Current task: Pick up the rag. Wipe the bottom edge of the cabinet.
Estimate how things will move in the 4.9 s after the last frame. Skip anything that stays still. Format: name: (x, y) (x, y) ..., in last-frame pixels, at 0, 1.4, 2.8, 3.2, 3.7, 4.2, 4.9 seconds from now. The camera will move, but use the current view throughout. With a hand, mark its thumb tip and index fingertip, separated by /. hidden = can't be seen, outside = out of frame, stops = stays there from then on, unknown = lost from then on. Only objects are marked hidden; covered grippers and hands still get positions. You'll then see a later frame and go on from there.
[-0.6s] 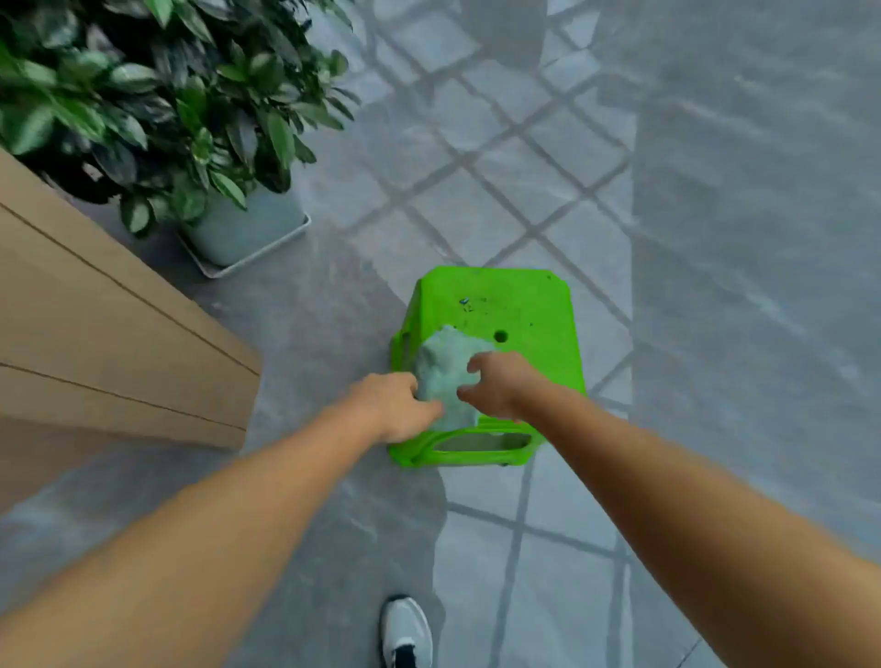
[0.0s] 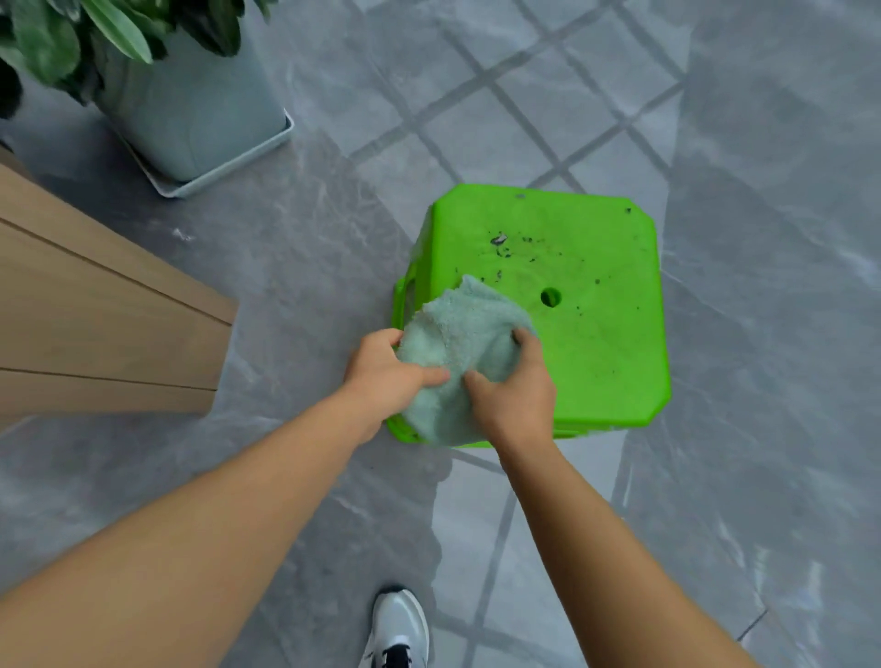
green and pink rag: (461, 355) (262, 321) (231, 431) (172, 465) (42, 445) (161, 446) (69, 437)
left hand: (451, 381)/(431, 355) (217, 469)/(189, 449) (181, 486)/(145, 474) (141, 510)/(104, 507) stops
right hand: (465, 371)/(509, 328) (251, 339)/(252, 306) (207, 424)/(216, 390) (153, 503)/(151, 452) (44, 481)/(10, 449) (181, 478)/(138, 454) (87, 466)/(50, 443)

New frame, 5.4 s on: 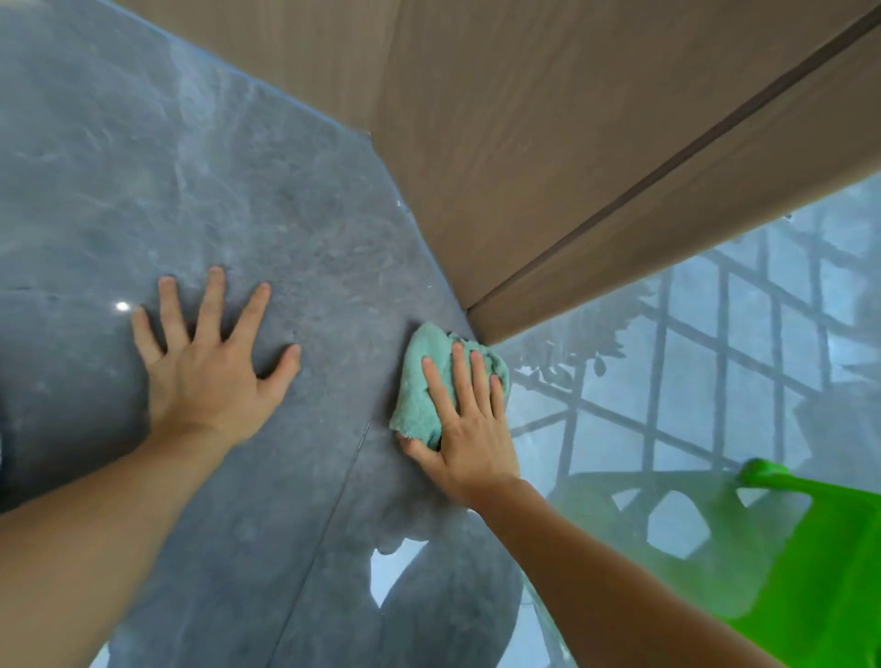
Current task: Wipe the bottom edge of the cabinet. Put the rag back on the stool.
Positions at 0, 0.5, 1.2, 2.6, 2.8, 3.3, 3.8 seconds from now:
green and pink rag: (446, 383) (413, 314) (260, 128) (601, 355) (624, 333) (712, 513) hidden
left hand: (293, 351)/(257, 291) (292, 350)/(258, 289) (289, 367)/(266, 309) (386, 407)/(303, 348) (392, 410)/(309, 362) (736, 422)/(646, 481) unknown
right hand: (402, 431)/(429, 357) (357, 351)/(400, 285) (173, 85)/(290, 96) (565, 385)/(581, 333) (585, 339)/(602, 302) (773, 514)/(742, 433) unknown

